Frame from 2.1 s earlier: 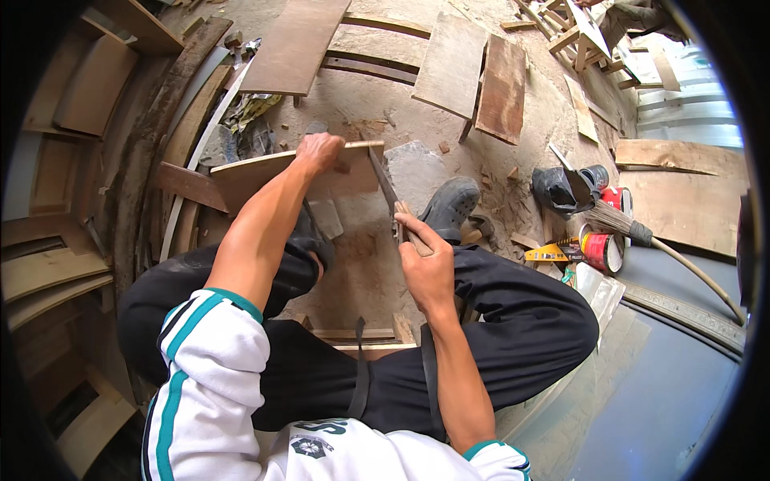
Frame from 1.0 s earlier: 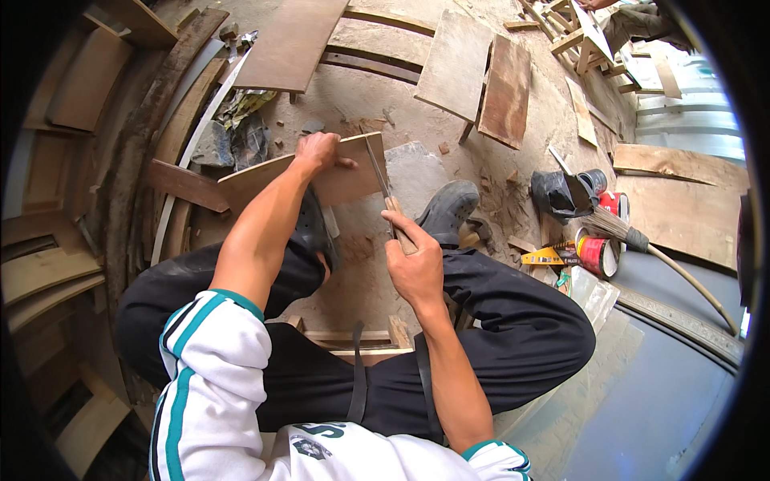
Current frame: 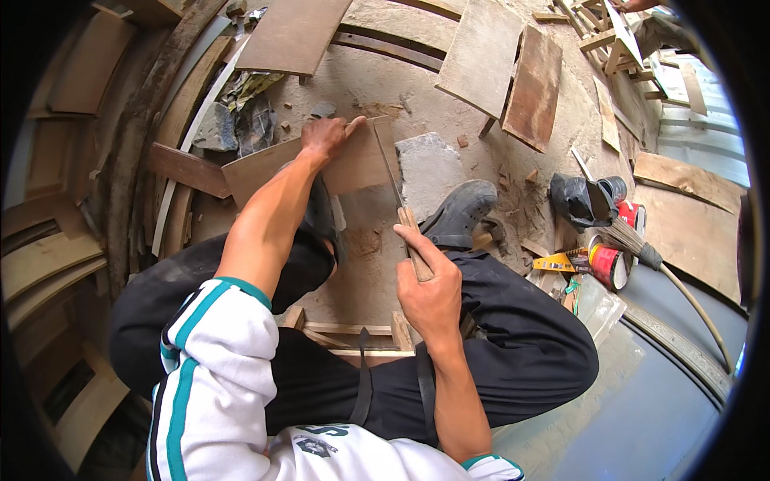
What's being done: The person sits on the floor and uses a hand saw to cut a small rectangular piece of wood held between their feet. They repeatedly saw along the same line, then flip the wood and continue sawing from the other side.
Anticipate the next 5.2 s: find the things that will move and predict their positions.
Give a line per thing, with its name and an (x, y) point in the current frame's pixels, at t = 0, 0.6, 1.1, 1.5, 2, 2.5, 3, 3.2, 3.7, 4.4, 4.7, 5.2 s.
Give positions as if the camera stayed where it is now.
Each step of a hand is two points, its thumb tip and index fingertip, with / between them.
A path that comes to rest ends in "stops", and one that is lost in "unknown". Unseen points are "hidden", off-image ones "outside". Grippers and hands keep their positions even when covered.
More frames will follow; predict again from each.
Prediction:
hand saw with wooden handle: (401, 204) (400, 213) (395, 175) (393, 198) (388, 202) (397, 208) (398, 189) (398, 191) (386, 201) (394, 232) (394, 221) (397, 229)
rectangular plywood board: (313, 164) (315, 164) (316, 167) (307, 173) (305, 167) (314, 178) (315, 176) (315, 175) (313, 196) (310, 189) stops
left hand: (364, 121)/(339, 136) (353, 115)/(335, 136) (359, 114)/(340, 135) (359, 115)/(340, 135) (354, 110)/(337, 130) (365, 125)/(346, 140) (373, 133)/(348, 138) (365, 143)/(344, 127) (350, 204)/(332, 141) (361, 211)/(334, 147) stops
right hand: (409, 254)/(401, 222) (408, 260)/(398, 226) (406, 238)/(398, 211) (409, 256)/(402, 227) (399, 270)/(392, 241) (402, 253)/(395, 224) (402, 226)/(405, 200) (400, 223)/(414, 195) (387, 232)/(399, 204) (402, 276)/(410, 246) (405, 264)/(411, 229) (412, 270)/(416, 238)

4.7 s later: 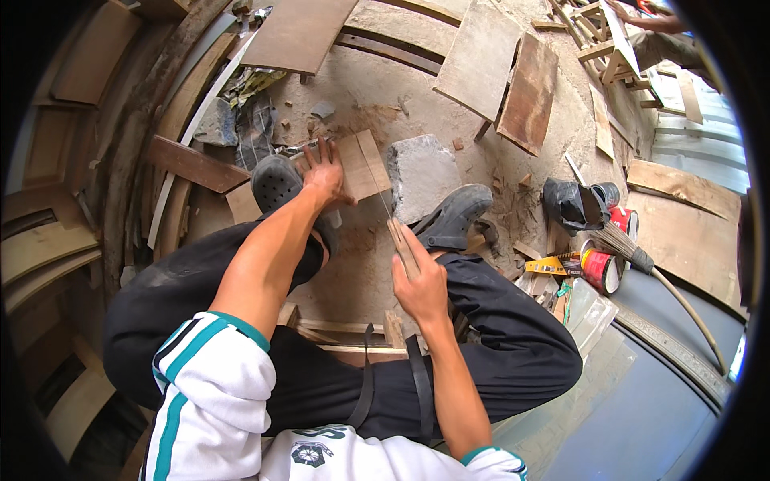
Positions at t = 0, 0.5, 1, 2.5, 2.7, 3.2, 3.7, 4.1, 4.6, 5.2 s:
hand saw with wooden handle: (390, 216) (393, 224) (394, 227) (414, 215) (409, 214) (393, 218) (392, 232) (423, 234) (452, 336) (418, 476)
rectangular plywood board: (313, 180) (308, 177) (304, 187) (286, 197) (286, 197) (296, 205) (301, 200) (312, 200) (240, 309) (283, 413)
left hand: (354, 207)/(331, 142) (353, 209)/(331, 144) (359, 204)/(337, 141) (233, 126)/(203, 134) (235, 135)/(209, 142) (325, 214)/(298, 171) (316, 176)/(291, 160) (308, 179)/(282, 192) (266, 271)/(231, 278) (318, 382)/(296, 353)
right hand: (400, 259)/(407, 225) (407, 265)/(411, 233) (407, 271)/(416, 238) (446, 259)/(454, 235) (439, 255)/(446, 229) (407, 252)/(418, 227) (403, 273)/(418, 247) (437, 281)/(448, 259) (508, 410)/(514, 372) outside

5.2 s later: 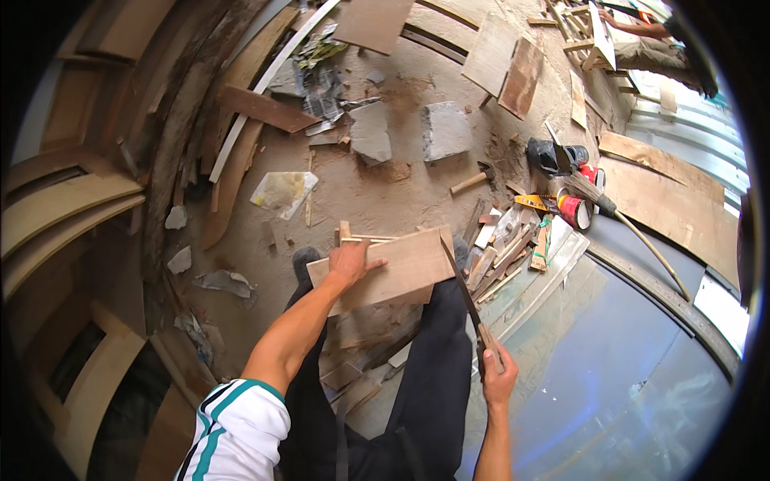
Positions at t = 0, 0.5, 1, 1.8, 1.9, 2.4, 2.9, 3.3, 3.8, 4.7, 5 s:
hand saw with wooden handle: (473, 310) (467, 321) (479, 281) (472, 241) (472, 241) (474, 272) (469, 244) (467, 245) (460, 235) (476, 222) (476, 221)
rectangular plywood board: (383, 268) (414, 267) (416, 228) (411, 197) (411, 196) (411, 222) (401, 208) (400, 206) (399, 195) (415, 192) (412, 190)
small wooden stool: (385, 274) (385, 274) (385, 232) (378, 199) (378, 199) (382, 214) (373, 210) (374, 203) (377, 194) stops
left hand: (387, 264)/(364, 248) (409, 270)/(394, 239) (407, 223)/(392, 200) (405, 191)/(396, 167) (406, 189)/(392, 161) (398, 218)/(369, 199) (388, 197)/(358, 182) (391, 196)/(360, 184) (394, 191)/(376, 162) (401, 212)/(413, 175) (398, 197)/(411, 163)
right hand: (487, 350)/(493, 339) (474, 358)/(475, 351) (490, 318)/(491, 308) (480, 276)/(484, 263) (481, 276)/(485, 264) (483, 308)/(489, 294) (477, 277)/(482, 263) (478, 281)/(482, 268) (468, 267)/(472, 258) (482, 247)/(483, 237) (482, 247)/(483, 238)

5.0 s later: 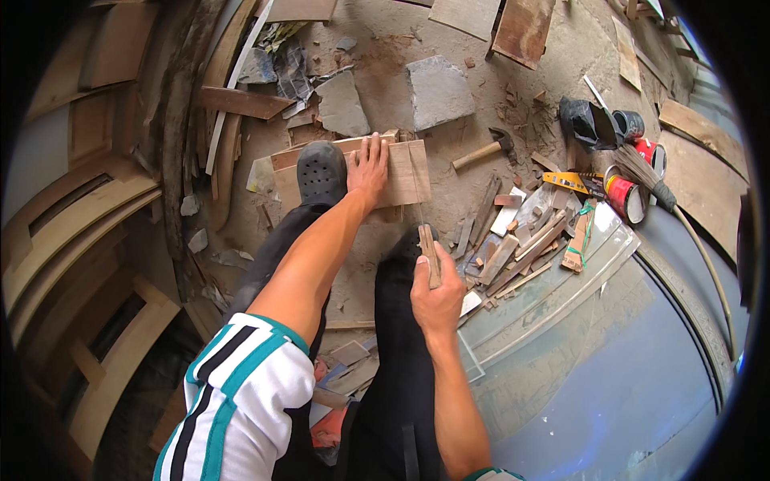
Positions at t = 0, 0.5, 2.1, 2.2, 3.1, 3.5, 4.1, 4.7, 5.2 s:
hand saw with wooden handle: (422, 219) (425, 215) (423, 251) (421, 252) (420, 237) (420, 240) (423, 191) (418, 194) (416, 225)
left hand: (377, 177)/(384, 138) (389, 208)/(389, 146) unknown
right hand: (423, 256)/(436, 241) (429, 253)/(446, 236) (420, 277)/(436, 257) (420, 293)/(435, 271) (421, 278)/(435, 257) (419, 272)/(429, 254) (424, 218)/(438, 205) (417, 217)/(430, 204) (417, 262)/(430, 240)

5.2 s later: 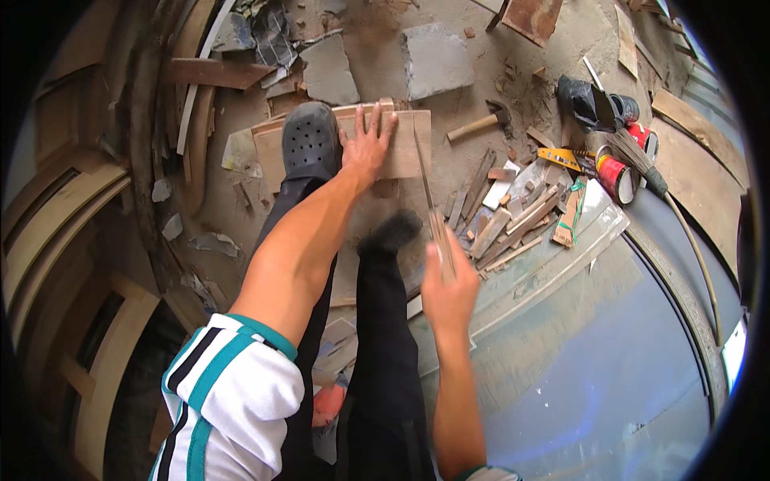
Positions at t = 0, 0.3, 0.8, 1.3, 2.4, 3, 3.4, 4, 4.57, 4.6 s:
hand saw with wooden handle: (431, 207) (435, 158) (423, 164) (429, 209) (434, 159) (430, 207) (426, 190) (426, 198) (435, 166) (429, 173)
right hand: (433, 249)/(446, 224) (438, 186)/(447, 175) (420, 183)/(429, 172) (431, 249)/(441, 228) (434, 168)/(436, 161) (431, 246)/(444, 226) (425, 220)/(436, 205) (424, 230)/(436, 212) (435, 196)/(440, 182) (433, 201)/(438, 187)

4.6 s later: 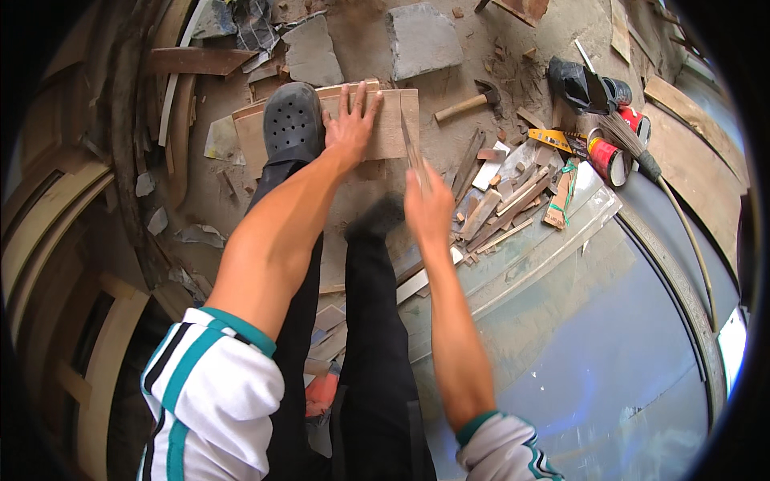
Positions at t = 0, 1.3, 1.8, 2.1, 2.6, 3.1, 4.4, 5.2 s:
hand saw with wooden handle: (411, 150) (408, 166) (409, 204) (411, 154) (410, 197) (414, 229) (423, 200) (413, 163)
right hand: (416, 179)/(421, 165) (412, 198)/(421, 181) (415, 248)/(423, 223) (413, 178)/(419, 167) (411, 235)/(422, 216) (419, 266)/(425, 242) (432, 234)/(440, 217) (417, 179)/(424, 169)

